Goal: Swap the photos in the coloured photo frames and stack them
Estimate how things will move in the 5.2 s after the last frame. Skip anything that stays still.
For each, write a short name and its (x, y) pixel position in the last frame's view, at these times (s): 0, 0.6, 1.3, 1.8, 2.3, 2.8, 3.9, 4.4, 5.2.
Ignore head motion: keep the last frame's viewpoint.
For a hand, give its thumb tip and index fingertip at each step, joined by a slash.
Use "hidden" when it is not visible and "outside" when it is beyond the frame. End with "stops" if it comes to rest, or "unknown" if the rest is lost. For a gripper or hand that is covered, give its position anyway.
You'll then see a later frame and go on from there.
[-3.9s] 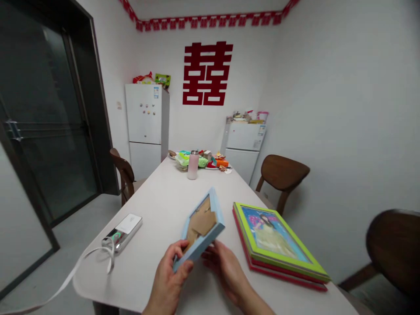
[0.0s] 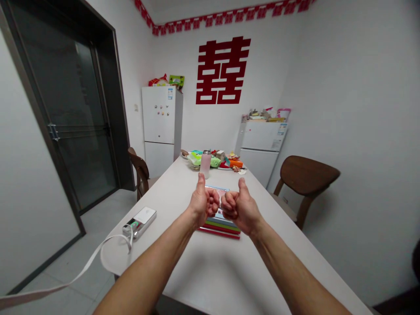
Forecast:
light blue photo frame: (220, 203) (214, 208) (226, 280) (220, 283) (222, 275) (219, 269) (220, 271) (228, 266) (230, 277)
brown backing board of the blue frame: hidden hidden (224, 269) (219, 274) (219, 266) (214, 255) (215, 261) (198, 252) (174, 252)
pink portrait photo with cream back: (220, 200) (215, 206) hidden hidden hidden hidden hidden (227, 240) (228, 272)
left hand: (200, 173)/(216, 199) (211, 217)/(214, 224) outside/(245, 306) outside/(242, 312) outside/(243, 300) outside/(202, 257) outside/(200, 257) (187, 245)/(188, 237) (161, 247)/(159, 231)
right hand: (239, 179)/(236, 205) (217, 231)/(212, 224) (258, 257)/(249, 241) (244, 271)/(240, 251) (241, 258)/(236, 248) (204, 261)/(201, 256) (227, 279)/(221, 260) (221, 263)/(217, 247) (252, 262)/(252, 243)

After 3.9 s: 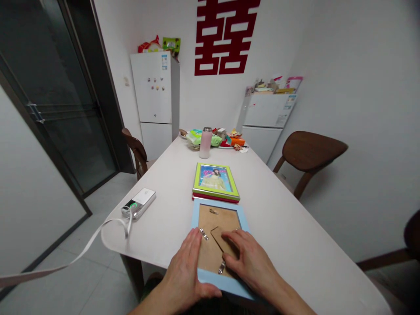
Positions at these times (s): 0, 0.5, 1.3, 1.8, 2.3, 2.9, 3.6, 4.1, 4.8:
light blue photo frame: (222, 247) (231, 243) (231, 250) (237, 248) stops
brown backing board of the blue frame: (220, 242) (201, 236) (174, 233) (164, 228) stops
pink portrait photo with cream back: hidden (231, 218) (230, 245) (234, 240) (196, 230) (202, 237) (206, 220) (246, 245) (237, 244)
left hand: (216, 296)/(202, 234) (188, 225)/(189, 216) (162, 227)/(159, 211) (264, 297)/(251, 240) (184, 235)/(183, 216) (185, 255)/(187, 231) (198, 247)/(210, 223) (211, 246)/(206, 222) (229, 281)/(229, 254)
right hand: (230, 253)/(223, 236) (224, 240)/(219, 225) (254, 237)/(254, 219) (256, 227)/(259, 211) (260, 231)/(259, 219) (257, 234)/(259, 224) (221, 219)/(220, 207) (253, 228)/(253, 213) (247, 226)/(246, 213)

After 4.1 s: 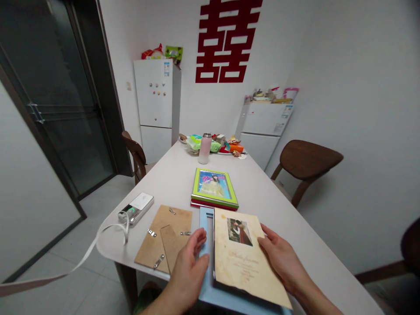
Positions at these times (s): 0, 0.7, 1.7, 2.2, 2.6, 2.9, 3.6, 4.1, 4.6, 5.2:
brown backing board of the blue frame: (166, 239) (166, 239) (168, 240) (213, 249) (232, 253) (231, 254) (233, 254) (232, 251) stops
pink portrait photo with cream back: (245, 254) (235, 253) (234, 254) (234, 254) hidden hidden hidden hidden hidden hidden
left hand: (209, 254)/(205, 229) (227, 293)/(227, 263) (148, 272)/(154, 240) (209, 292)/(204, 247) (229, 292)/(224, 256) (235, 314)/(224, 261) outside/(223, 266) stops
right hand: (252, 236)/(251, 221) (245, 235)/(244, 221) (170, 277)/(172, 245) (239, 285)/(225, 255) (259, 292)/(245, 264) (253, 263)/(245, 249) (252, 247)/(247, 250) (243, 289)/(229, 287) (237, 285)/(229, 286) (234, 266)/(221, 260)

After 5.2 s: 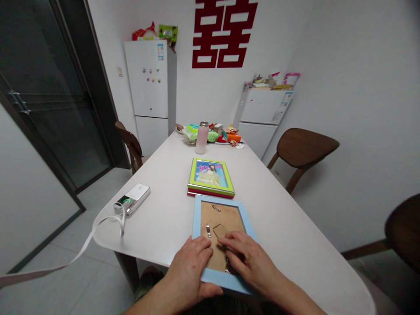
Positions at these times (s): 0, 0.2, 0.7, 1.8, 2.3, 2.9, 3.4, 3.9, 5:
light blue photo frame: (224, 242) (224, 241) (223, 241) (225, 243) (232, 245) (289, 219) (284, 220) (284, 224) (284, 224)
lime green photo frame: (211, 176) (211, 176) (211, 176) (211, 176) (211, 176) (211, 176) (211, 176) (210, 175) (212, 247)
brown backing board of the blue frame: (223, 236) (223, 236) (223, 236) (223, 239) (230, 242) hidden hidden hidden hidden
left hand: (225, 300)/(216, 253) (226, 300)/(216, 254) (224, 302)/(219, 252) (223, 302)/(214, 262) (248, 301)/(246, 267) (278, 238)/(263, 208) (266, 243)/(266, 229) (204, 192)/(202, 187) (223, 296)/(234, 266)
right hand: (228, 251)/(216, 246) (212, 233)/(205, 230) (205, 234)/(199, 235) (217, 201)/(218, 205) (269, 221)/(262, 220) (303, 221)/(305, 213) (301, 215)/(298, 209) (224, 194)/(223, 184) (238, 229)/(228, 217)

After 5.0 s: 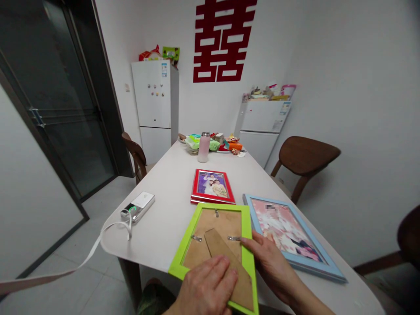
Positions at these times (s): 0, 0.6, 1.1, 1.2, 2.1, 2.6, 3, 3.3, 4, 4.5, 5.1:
lime green photo frame: (217, 254) (214, 252) (215, 252) (215, 251) (218, 249) (218, 250) (216, 247) (215, 248) (221, 251) (219, 249) (222, 247)
brown backing board of the green frame: (216, 250) (215, 247) (214, 246) (214, 244) (212, 243) (212, 246) (212, 242) (210, 245) (174, 233) (159, 233) (151, 232)
left hand: (229, 303)/(238, 273) (235, 295)/(241, 279) (230, 307)/(235, 276) (217, 304)/(219, 264) (207, 300)/(203, 253) (205, 301)/(204, 251) (204, 301)/(204, 252) (204, 295)/(201, 246) (168, 223)/(172, 221) (152, 228)/(150, 216) (245, 292)/(234, 240)
right hand: (241, 235)/(231, 224) (237, 243)/(232, 234) (229, 236)/(224, 229) (220, 237)/(215, 230) (212, 216)/(210, 214) (216, 246)/(206, 235) (214, 266)/(212, 269) (217, 256)/(215, 242) (221, 241)/(217, 228) (239, 245)/(238, 227) (241, 234)/(245, 211)

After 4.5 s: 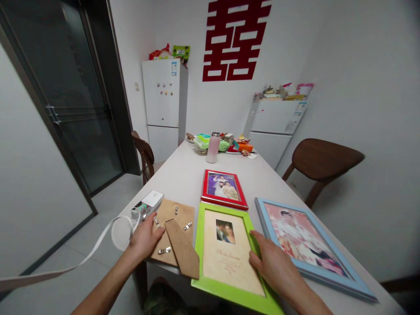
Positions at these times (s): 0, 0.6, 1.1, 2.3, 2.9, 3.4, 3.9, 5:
brown backing board of the green frame: (173, 234) (172, 234) (172, 234) (172, 234) (172, 234) (172, 234) (172, 234) (219, 246)
blue photo of a woman in a yellow dress: (230, 250) (236, 244) (192, 232) (196, 230) (238, 248) (235, 247) (232, 249) (244, 232)
left hand: (162, 227)/(160, 214) (265, 303)/(252, 246) (175, 240)/(174, 218) (196, 259)/(207, 232) (208, 247)/(204, 223) (223, 285)/(219, 246) (219, 279)/(220, 249) (212, 289)/(208, 244)
right hand: (254, 250)/(251, 232) (259, 240)/(261, 216) (259, 244)/(259, 227) (209, 222)/(202, 214) (253, 232)/(242, 221) (249, 232)/(236, 221) (246, 233)/(247, 233) (243, 278)/(233, 252)

